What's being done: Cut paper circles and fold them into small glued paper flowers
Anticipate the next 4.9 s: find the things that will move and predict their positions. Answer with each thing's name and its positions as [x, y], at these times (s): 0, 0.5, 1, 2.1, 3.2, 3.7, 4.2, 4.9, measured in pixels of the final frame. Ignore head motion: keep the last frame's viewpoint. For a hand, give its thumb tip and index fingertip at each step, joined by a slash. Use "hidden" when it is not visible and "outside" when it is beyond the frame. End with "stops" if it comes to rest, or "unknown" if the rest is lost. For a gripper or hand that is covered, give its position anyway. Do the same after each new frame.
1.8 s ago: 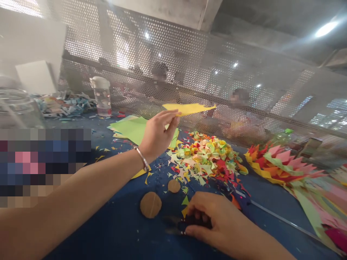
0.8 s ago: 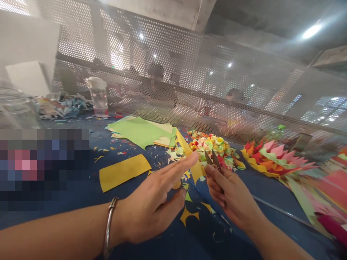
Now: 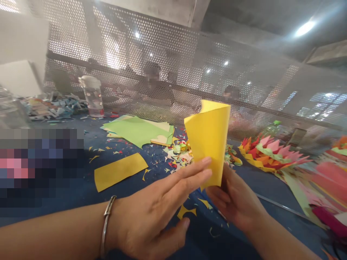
yellow paper sheet with scalloped edge: [208, 142] [200, 145] [197, 143] [185, 153] [189, 150] [186, 146] [181, 151] [183, 145]
small thread snips: [223, 159] [232, 158] [233, 156] [225, 159] [231, 160] [228, 161] [224, 163] [207, 176]
small brown cardboard disc: hidden hidden [175, 179] [157, 148] [153, 136] [181, 171] [180, 173] [178, 170]
left hand: [180, 217]/[220, 175] [175, 179]/[173, 173] [181, 187]/[178, 188] [169, 149]/[167, 152] [157, 136]/[154, 138] [183, 170]/[180, 175] [184, 172]/[177, 154] [184, 170]/[179, 161]
right hand: [212, 159]/[211, 170] [216, 158]/[225, 170] [216, 157]/[221, 167] [212, 159]/[212, 166] [215, 159]/[219, 169] [211, 162]/[218, 173] [208, 163]/[208, 162] [193, 179]/[195, 169]

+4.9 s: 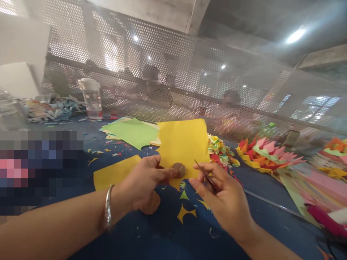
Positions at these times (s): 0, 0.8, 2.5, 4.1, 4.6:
yellow paper sheet with scalloped edge: [183, 147] [178, 149] [180, 146] [158, 142] [160, 139]
small thread snips: [207, 177] [192, 186] [203, 175] hidden [190, 173]
left hand: [185, 170]/[179, 162] [182, 171]/[186, 173] [182, 173]/[181, 173] [180, 166]/[177, 171] [181, 165]/[176, 171]
right hand: [193, 180]/[194, 170] [182, 192]/[181, 176] [188, 177]/[191, 169] [191, 173]/[194, 191] [191, 172]/[193, 191]

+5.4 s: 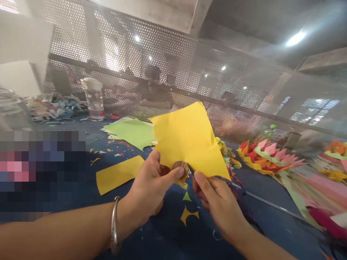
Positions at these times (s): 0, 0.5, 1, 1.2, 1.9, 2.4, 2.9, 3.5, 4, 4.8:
yellow paper sheet with scalloped edge: [187, 141] [193, 141] [186, 136] [187, 135] [187, 143] [205, 146] [199, 145] [197, 149] [209, 152] [213, 160]
small thread snips: [193, 173] [192, 173] [194, 185] [198, 184] [196, 179] [194, 177] stops
small brown cardboard disc: [181, 170] [179, 169] [172, 159] [173, 160] [179, 170] [183, 175] [184, 176] [183, 176] stops
left hand: [190, 166]/[177, 153] [188, 165]/[171, 153] [173, 159]/[165, 145] [174, 159]/[167, 147] [188, 169]/[181, 157] [191, 176]/[183, 163] [191, 176]/[187, 166] [193, 176]/[189, 175] [191, 176]/[185, 179] [188, 177]/[183, 181]
right hand: [195, 171]/[198, 195] [195, 170]/[195, 192] [194, 173]/[191, 198] [197, 173]/[194, 198] [197, 172]/[196, 194] [197, 172]/[200, 197] [196, 173]/[201, 197] [195, 176]/[202, 198] stops

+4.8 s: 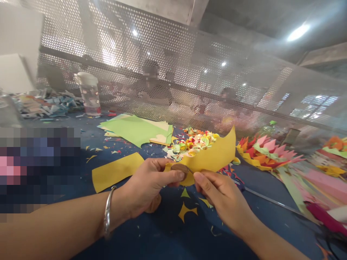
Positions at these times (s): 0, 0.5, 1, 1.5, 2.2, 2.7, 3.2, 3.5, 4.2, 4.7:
yellow paper sheet with scalloped edge: [211, 156] [210, 158] [208, 162] [205, 163] stops
small thread snips: [192, 173] [192, 174] [191, 174] [189, 175] [191, 174] [203, 177] [197, 169] [195, 176] stops
small brown cardboard disc: [179, 170] [180, 171] [180, 173] [180, 176] [180, 179] [185, 183] [184, 174] stops
yellow paper circle: hidden hidden hidden hidden [174, 172] [183, 175] [184, 167] stops
left hand: [186, 174]/[181, 178] [185, 174]/[179, 181] [187, 178]/[185, 181] [182, 181]/[186, 185] [182, 185]/[184, 189] [191, 185]/[176, 191] [188, 173]/[182, 184] [191, 177]/[186, 184] stops
right hand: [195, 174]/[202, 195] [195, 175]/[203, 195] [194, 174]/[203, 196] [193, 176]/[202, 197] [194, 174]/[204, 196] [190, 182]/[194, 189] [202, 171]/[198, 187] [196, 174]/[199, 194] [196, 175]/[202, 196] [197, 175]/[203, 196]

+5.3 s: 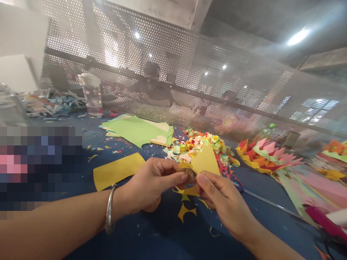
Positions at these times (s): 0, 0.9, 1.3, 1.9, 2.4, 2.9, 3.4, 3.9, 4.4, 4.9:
small thread snips: [195, 175] [195, 173] [195, 174] [194, 174] [194, 175] [193, 176] [191, 178] [190, 182] [192, 175] [202, 162]
small brown cardboard disc: [185, 176] [184, 173] [183, 173] [182, 174] [182, 174] [180, 175] [180, 177] [179, 180] [177, 179] [156, 182]
left hand: [190, 177]/[188, 182] [188, 176]/[186, 181] [188, 175]/[187, 182] [189, 177]/[186, 186] [189, 178]/[185, 188] [187, 179]/[183, 189] [186, 182]/[178, 192] [185, 188]/[182, 195] [183, 186]/[183, 189] [165, 168]/[158, 173]
right hand: [197, 175]/[203, 196] [197, 175]/[206, 195] [197, 176]/[208, 196] [197, 176]/[208, 196] [197, 177]/[208, 197] [197, 179]/[207, 197] [196, 180]/[209, 199] [194, 182]/[207, 201] [197, 177]/[208, 196] [205, 167]/[206, 181]

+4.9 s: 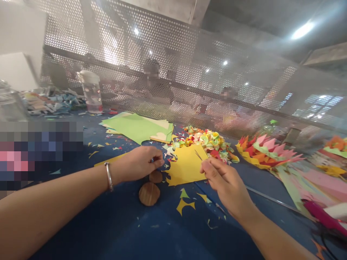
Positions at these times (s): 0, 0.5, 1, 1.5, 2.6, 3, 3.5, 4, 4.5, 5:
small thread snips: [200, 157] [200, 159] [194, 164] [201, 169] [214, 163] [215, 161] [233, 148] [236, 153] [244, 151] [251, 152]
small brown cardboard disc: [156, 177] [152, 161] hidden hidden [150, 164] stops
large brown cardboard disc: [149, 194] [149, 194] [168, 184] [186, 176] [199, 166] [199, 163] [223, 149] [233, 146] [245, 144] [242, 150]
light green paper sheet: [133, 127] [133, 127] [133, 127] [133, 127] [139, 126] [146, 125] [184, 131] [178, 131] [182, 137] hidden
left hand: [164, 163]/[157, 168] [154, 166]/[155, 163] [167, 191]/[161, 184] [176, 165]/[178, 164] [144, 140]/[143, 135] [147, 126]/[150, 121] [150, 127]/[152, 126] [154, 131]/[155, 131] [152, 129]/[154, 128] unknown
right hand: [203, 161]/[204, 175] [202, 163]/[205, 177] [196, 168]/[205, 182] [192, 172]/[197, 177] [203, 164]/[204, 169] [205, 161]/[206, 165] [224, 149]/[228, 158] [232, 145]/[230, 154] [244, 143]/[236, 146] [239, 149]/[228, 148]

